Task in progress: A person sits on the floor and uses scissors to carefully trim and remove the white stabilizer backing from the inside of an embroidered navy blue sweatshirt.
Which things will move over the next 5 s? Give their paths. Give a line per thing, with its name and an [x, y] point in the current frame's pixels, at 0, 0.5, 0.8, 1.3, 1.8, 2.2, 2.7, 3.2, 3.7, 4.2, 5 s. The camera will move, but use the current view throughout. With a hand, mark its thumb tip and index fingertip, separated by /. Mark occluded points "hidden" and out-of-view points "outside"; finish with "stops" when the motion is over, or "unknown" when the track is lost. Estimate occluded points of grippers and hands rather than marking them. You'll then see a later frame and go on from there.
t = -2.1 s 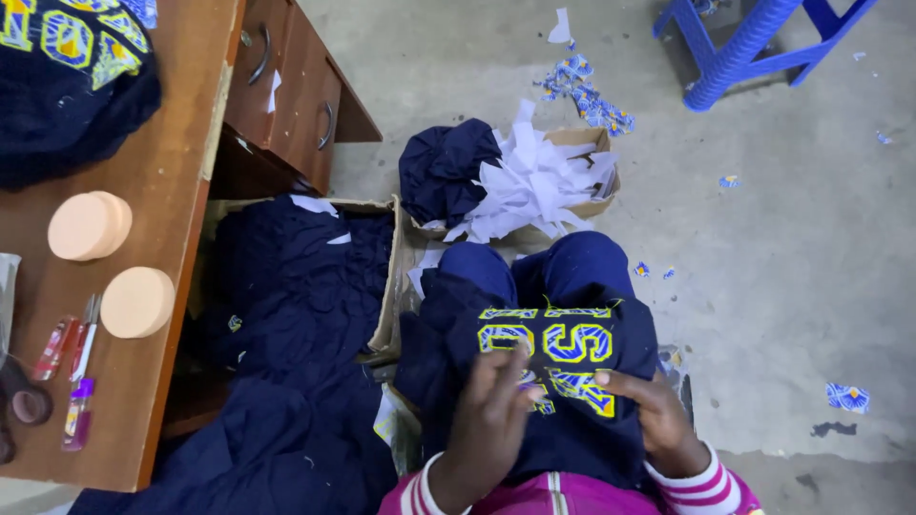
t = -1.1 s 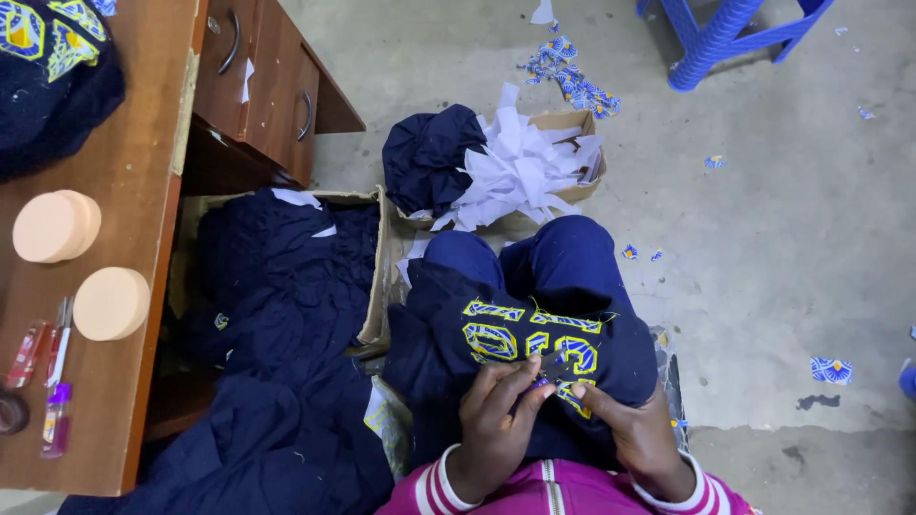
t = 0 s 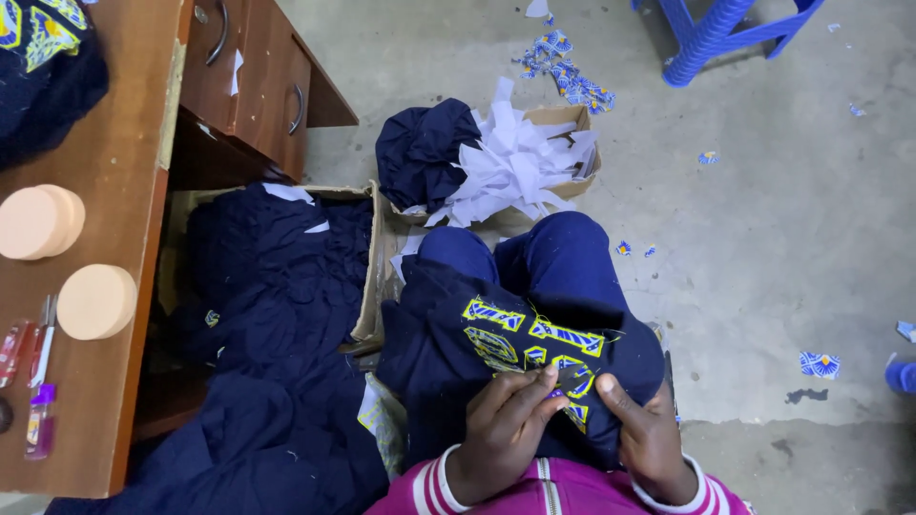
navy sweatshirt with yellow-outlined lettering: [527, 355] [525, 356] [526, 356] [511, 368] [513, 364] [520, 365] [518, 365] [515, 365] [504, 344] stops
purple-handled thread snips: [558, 389] [530, 379] [520, 381] [516, 379] [517, 383] [514, 383] [522, 384] [543, 397] [551, 385] stops
left hand: [561, 401]/[554, 370] [538, 386]/[524, 355] [523, 387]/[512, 360] [524, 389]/[508, 362] [521, 393]/[508, 365] [512, 393]/[507, 373] [513, 394]/[514, 374] [541, 406]/[538, 373] [556, 392]/[545, 364] stops
right hand: [604, 380]/[598, 339] [605, 378]/[598, 331] [616, 400]/[586, 360] [596, 449]/[550, 322] [594, 461]/[553, 328] [604, 443]/[581, 379] [599, 449]/[580, 403] [581, 399]/[577, 356] [569, 395]/[565, 379] stops

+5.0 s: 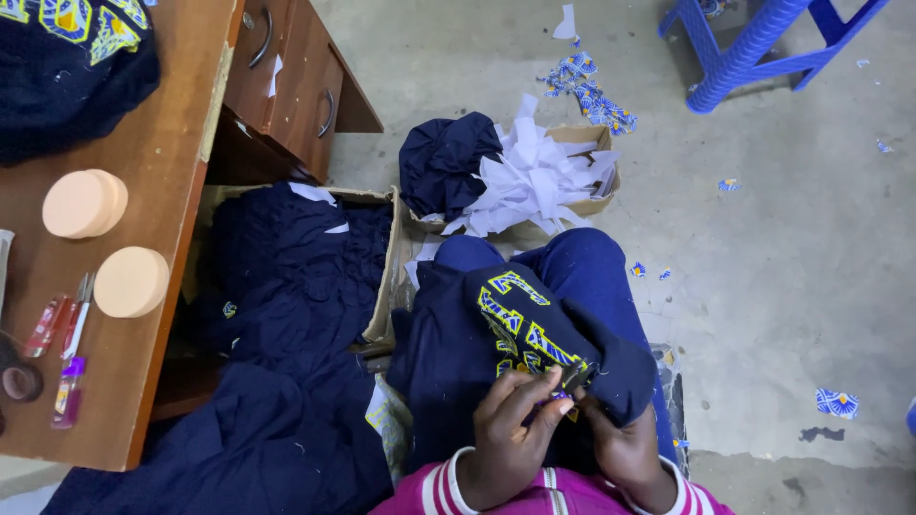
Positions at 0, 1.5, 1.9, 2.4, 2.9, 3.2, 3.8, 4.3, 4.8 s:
left hand: [567, 403]/[559, 373] [556, 398]/[565, 377] [553, 393]/[560, 373] stops
right hand: [582, 402]/[579, 383] [612, 421]/[612, 374] [613, 420]/[618, 369] [617, 421]/[619, 371] [609, 422]/[612, 370] [612, 424]/[610, 375] [610, 424]/[608, 379] [608, 424]/[606, 397] [608, 422]/[604, 389]

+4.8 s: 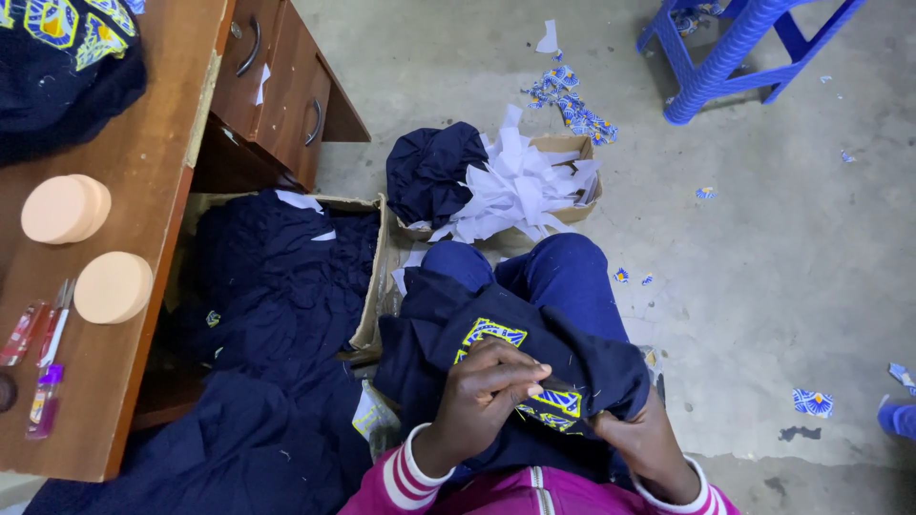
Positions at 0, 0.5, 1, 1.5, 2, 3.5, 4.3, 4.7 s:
navy sweatshirt with yellow-outlined lettering: [525, 351] [523, 353] [528, 356] [542, 362] [531, 358] [541, 363] stops
purple-handled thread snips: [552, 383] [557, 386] [523, 365] [483, 347] [486, 351] [510, 368] [512, 375] [521, 376]
left hand: [539, 390]/[546, 372] [540, 391]/[553, 375] [526, 374]/[532, 348] [494, 351]/[490, 326] [494, 359]/[499, 337] [514, 380]/[514, 359] [508, 385]/[510, 364] [519, 396]/[524, 365]
right hand: [597, 421]/[592, 388] [596, 416]/[592, 393] [575, 367]/[564, 337] [623, 339]/[589, 335] [592, 373]/[571, 359] [618, 386]/[592, 363] [616, 399]/[585, 366] [607, 412]/[595, 389]

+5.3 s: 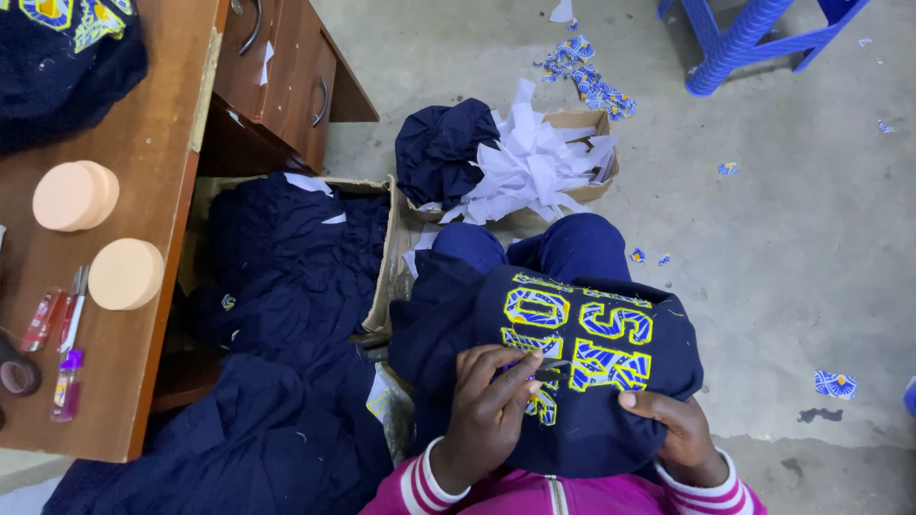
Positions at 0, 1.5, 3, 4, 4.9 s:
right hand: [628, 411]/[618, 398] [626, 404]/[612, 367] stops

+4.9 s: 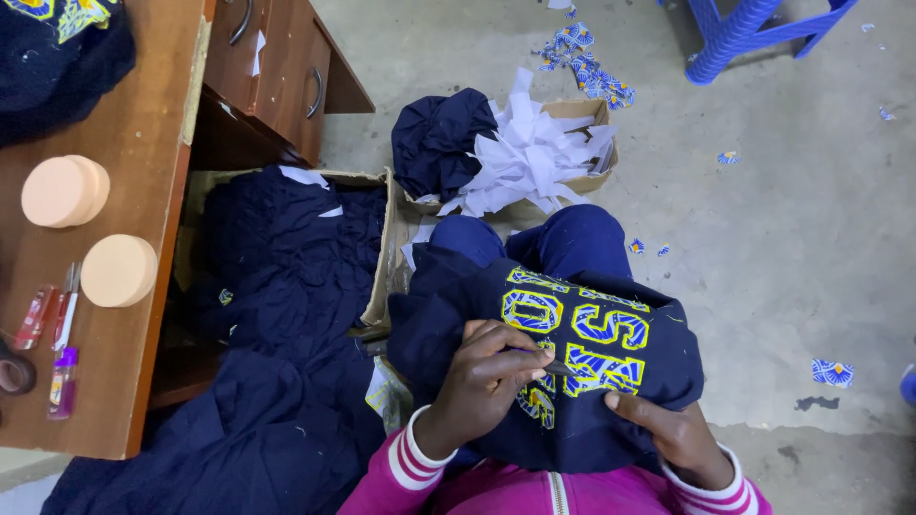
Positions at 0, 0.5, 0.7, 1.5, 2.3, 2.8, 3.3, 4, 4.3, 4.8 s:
left hand: [541, 372]/[550, 360] [544, 377]/[555, 361] [543, 373]/[554, 362] [536, 358]/[557, 354] [543, 355]/[557, 356] [541, 352]/[557, 358] [542, 352]/[555, 355] [534, 382]/[547, 357] [540, 383]/[553, 360] [541, 386]/[552, 360]

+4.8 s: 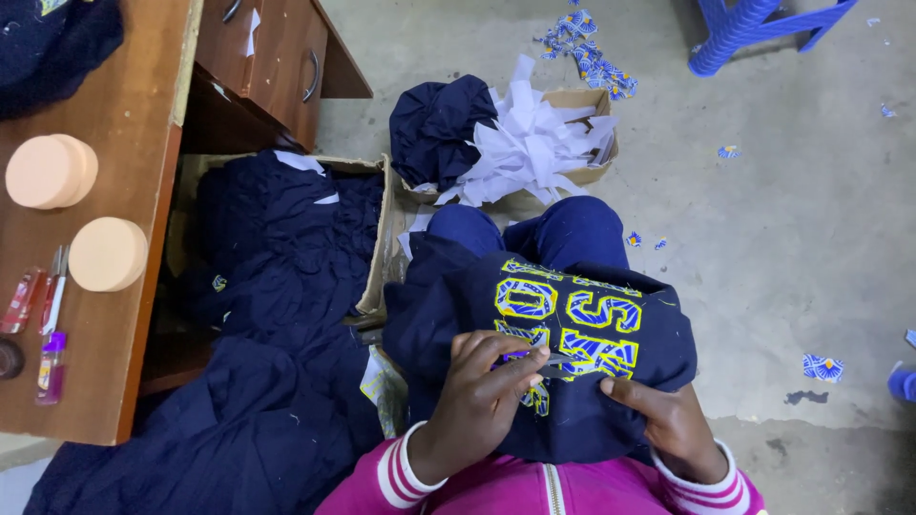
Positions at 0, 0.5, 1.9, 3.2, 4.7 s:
purple-handled thread snips: [545, 358] [552, 367] [551, 374] [549, 376] [538, 370]
right hand: [605, 394]/[600, 376] [606, 393]/[594, 353] [604, 393]/[594, 359] [602, 399]/[595, 370] [613, 407]/[596, 358]

